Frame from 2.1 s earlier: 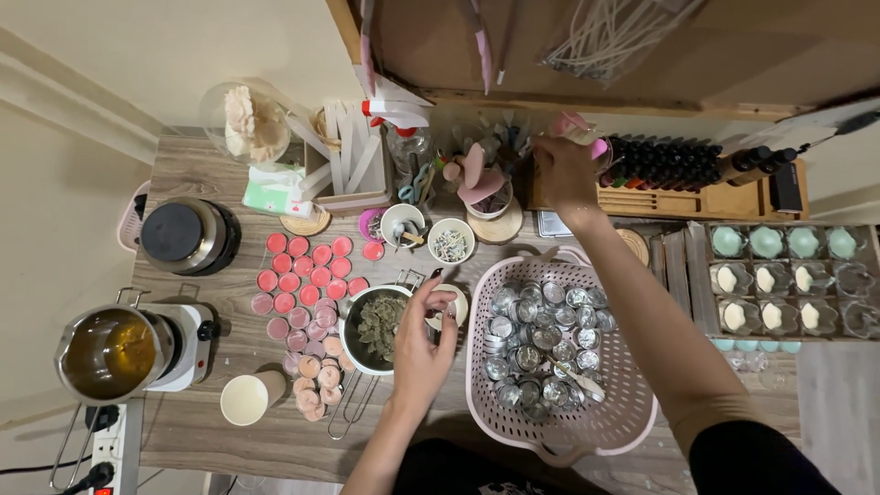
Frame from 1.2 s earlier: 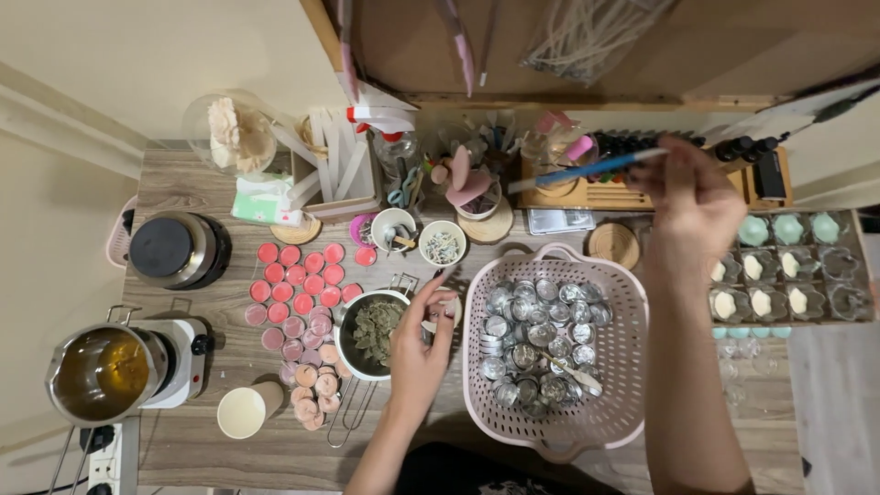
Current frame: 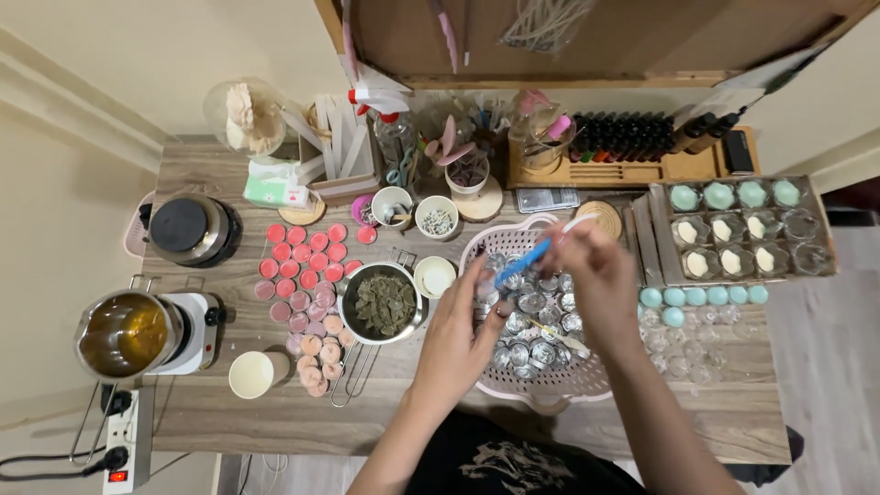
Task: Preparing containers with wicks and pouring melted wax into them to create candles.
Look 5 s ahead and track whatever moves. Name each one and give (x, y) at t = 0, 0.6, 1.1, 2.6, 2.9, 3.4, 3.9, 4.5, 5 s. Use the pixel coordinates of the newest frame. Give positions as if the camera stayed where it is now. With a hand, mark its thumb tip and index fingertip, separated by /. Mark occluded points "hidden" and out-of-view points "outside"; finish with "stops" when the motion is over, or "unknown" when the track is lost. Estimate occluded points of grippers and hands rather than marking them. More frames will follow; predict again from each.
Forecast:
white digital probe thermometer: hidden hidden hidden outside outside outside outside outside (581, 87)
left hand: (504, 305)/(486, 268) (433, 275)/(404, 234) (415, 274)/(390, 233) (425, 278)/(401, 238) (421, 276)/(426, 279) (444, 278)/(446, 260) (442, 280)/(443, 260) (471, 248)/(483, 239) (471, 251)/(475, 231)
right hand: (549, 242)/(535, 245) (502, 140)/(501, 132) (502, 115)/(508, 108) (499, 130)/(500, 119) (489, 96)/(496, 86) outside outside outside (540, 129)/(537, 112)

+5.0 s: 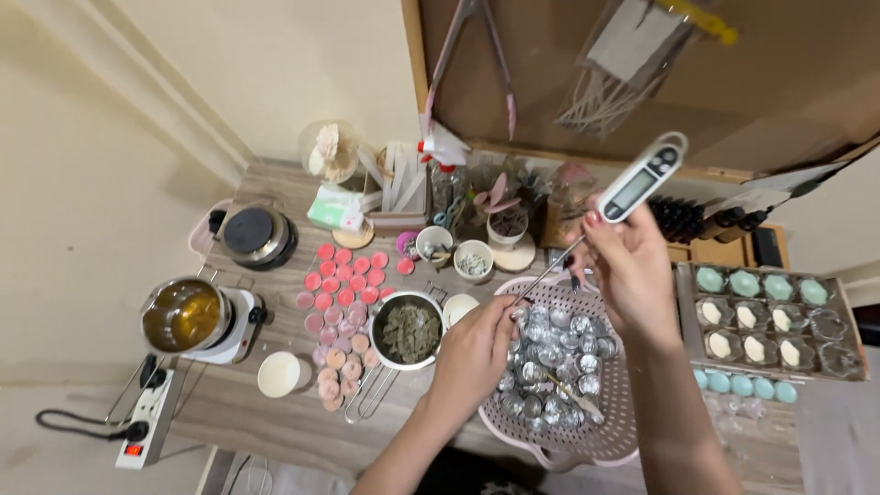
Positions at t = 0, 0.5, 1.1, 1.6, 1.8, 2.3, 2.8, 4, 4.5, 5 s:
white digital probe thermometer: (633, 190) (687, 216) (819, 202) (701, 226) (756, 222) (695, 291) hidden (552, 315) (827, 414) outside
green and white tissue pack: (335, 209) (335, 209) (335, 209) (335, 209) (335, 209) (335, 209) (338, 183) (367, 223) stops
white tissue sheet: hidden hidden hidden hidden hidden hidden hidden (440, 410) (436, 457) (472, 406)
left hand: (509, 317)/(514, 299) (519, 326)/(522, 312) (517, 309)/(535, 323) (549, 341)/(555, 330) (541, 343)/(540, 337) (337, 230)/(338, 210) (364, 183)/(361, 177) (407, 400)/(415, 394) (432, 429)/(436, 431) (460, 384)/(458, 379)
right hand: (591, 219)/(589, 204) (639, 237)/(622, 246) (747, 220)/(720, 240) (651, 254)/(623, 267) (697, 244)/(667, 260) (668, 296)/(649, 304) (681, 318)/(666, 322) (525, 326)/(498, 328) (836, 444)/(754, 402) outside/(798, 489)

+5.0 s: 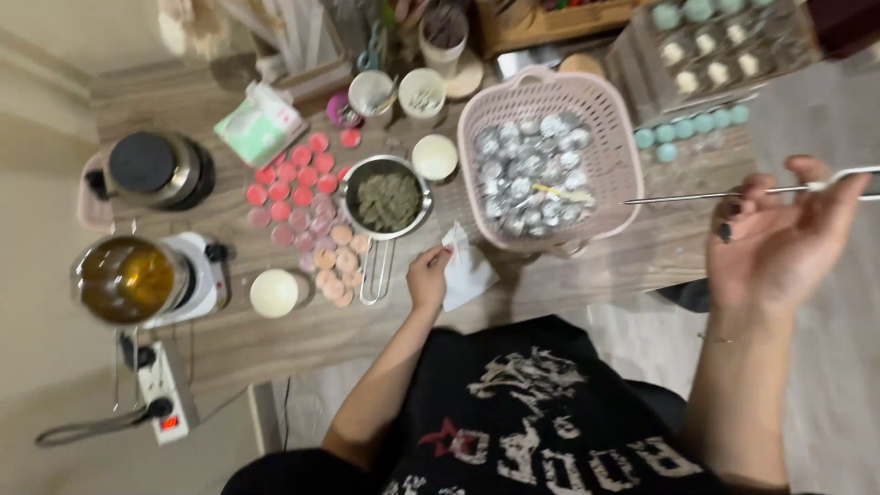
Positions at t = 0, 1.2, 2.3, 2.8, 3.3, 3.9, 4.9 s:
white digital probe thermometer: (842, 183) outside outside (850, 217) (778, 217) (758, 232) outside
white tissue sheet: (465, 268) (510, 270) stops
teal tealight candle: hidden (716, 132) hidden (701, 234) (699, 233) (690, 231) (691, 216)
left hand: (448, 253)/(444, 250) (672, 299)/(672, 280) (671, 146)/(666, 122) (686, 248)/(675, 230) (691, 245)/(678, 226) (690, 243)/(676, 224) (692, 210)/(673, 182)
right hand: (857, 191)/(783, 192) outside outside/(860, 169) (800, 227)/(782, 228) (751, 223)/(732, 226) (733, 236)/(725, 234) (861, 201)/(833, 203)

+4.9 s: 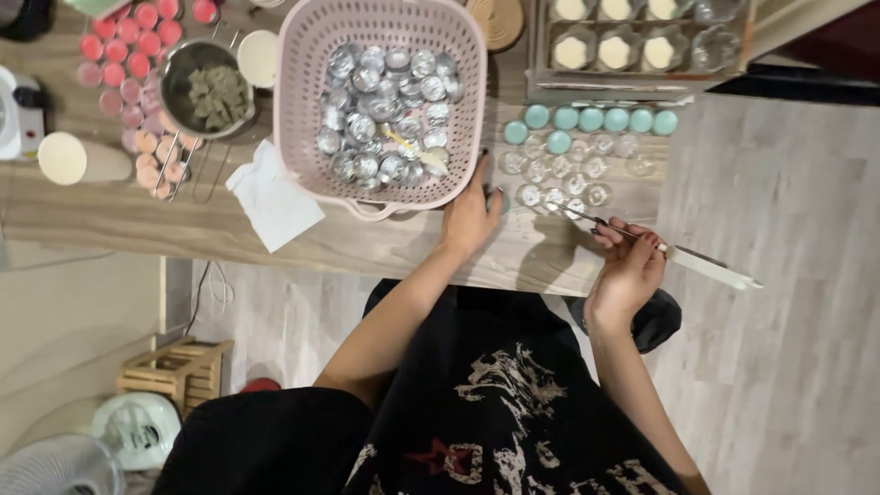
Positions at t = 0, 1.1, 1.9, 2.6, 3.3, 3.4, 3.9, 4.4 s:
white digital probe thermometer: (698, 263) (701, 269) (571, 275) (566, 265) (653, 273) (662, 277) (678, 279) (685, 281)
teal tealight candle: (516, 132) (520, 229) (510, 238) (507, 236) (514, 229) (515, 221) (533, 229) (533, 229)
left hand: (498, 194)/(484, 154) (519, 241)/(513, 213) (512, 249)/(508, 221) (510, 249)/(507, 222) (524, 249)/(510, 207) (527, 225)/(517, 191) (520, 146)/(507, 112) (536, 139)/(504, 113)
right hand: (650, 236)/(630, 230) (651, 245)/(629, 242) (537, 254)/(533, 255) (534, 247)/(527, 248) (594, 244)/(578, 245) (609, 245)/(587, 243) (629, 252)/(609, 250) (636, 253)/(617, 253)

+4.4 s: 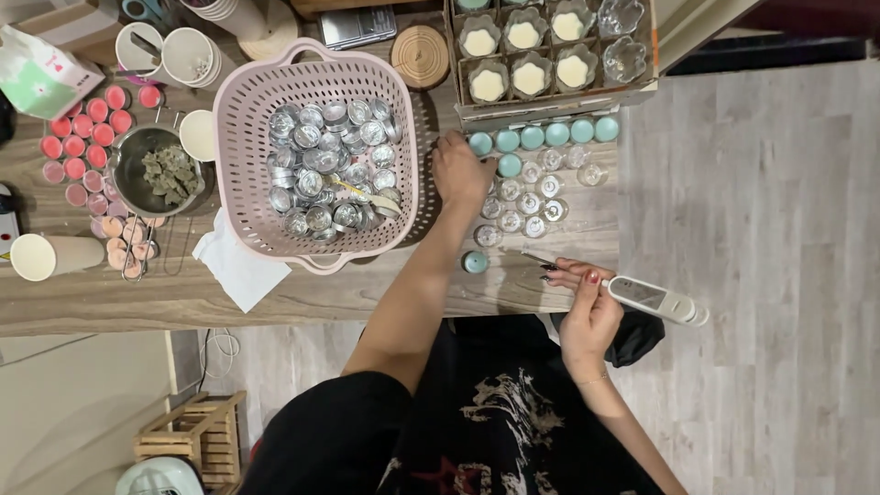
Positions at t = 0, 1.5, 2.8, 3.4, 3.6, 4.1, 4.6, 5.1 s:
white digital probe thermometer: (642, 296) (551, 323) (658, 317) (670, 325) (661, 332) (594, 324) (561, 314) (643, 347)
teal tealight candle: (480, 143) (509, 270) (489, 264) stops
teal tealight candle: (507, 140) (507, 140) (507, 140) (497, 167) (516, 249) (519, 269) stops
left hand: (493, 161)/(458, 139) (505, 285)/(504, 256) (503, 163)/(481, 143) (503, 183)/(482, 160) (512, 257)/(499, 228) (516, 282)/(512, 253) (516, 285)/(514, 252) (508, 273)/(504, 228)
right hand: (590, 272)/(575, 271) (526, 294)/(522, 295) (610, 288)/(587, 283) (620, 288)/(597, 284) (617, 293)/(597, 288) (561, 295)/(552, 296) (537, 287)/(532, 290) (594, 303)/(581, 300)

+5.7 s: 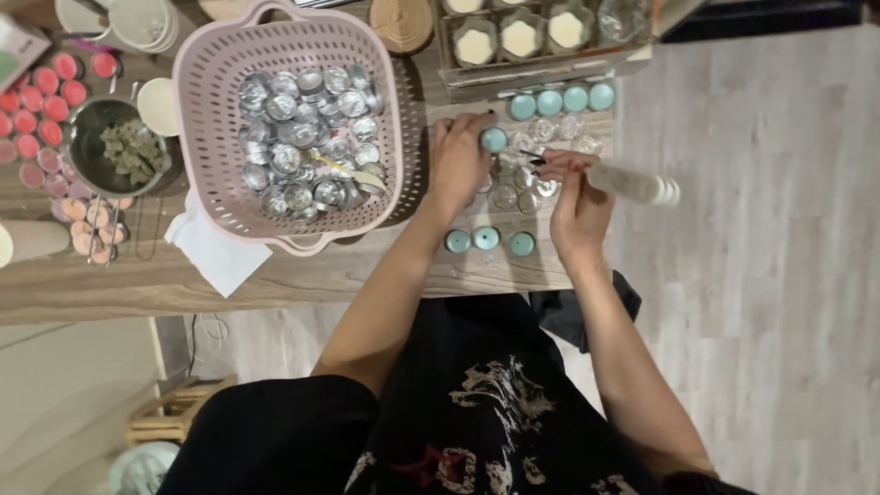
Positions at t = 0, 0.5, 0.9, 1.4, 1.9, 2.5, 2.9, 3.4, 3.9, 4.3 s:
white digital probe thermometer: (623, 183) (562, 120) (542, 122) (537, 112) (624, 79) (597, 71) (593, 73) (653, 64) (630, 72) (629, 70)
left hand: (479, 150)/(487, 115) (483, 160)/(493, 118) (487, 156)/(493, 117) (492, 154)/(493, 124) (502, 150)/(496, 109) (518, 134)/(501, 105) (525, 123)/(507, 122) (526, 129)/(499, 137) (540, 140)/(524, 109) (536, 124)/(535, 115)
right hand: (577, 162)/(560, 159) (526, 121)/(514, 131) (513, 127)/(502, 134) (508, 121)/(499, 128) (573, 75)/(557, 96) (554, 75)/(541, 94) (551, 75)/(536, 95) (598, 66)/(584, 82) (587, 75)/(570, 95) (585, 75)/(567, 97)

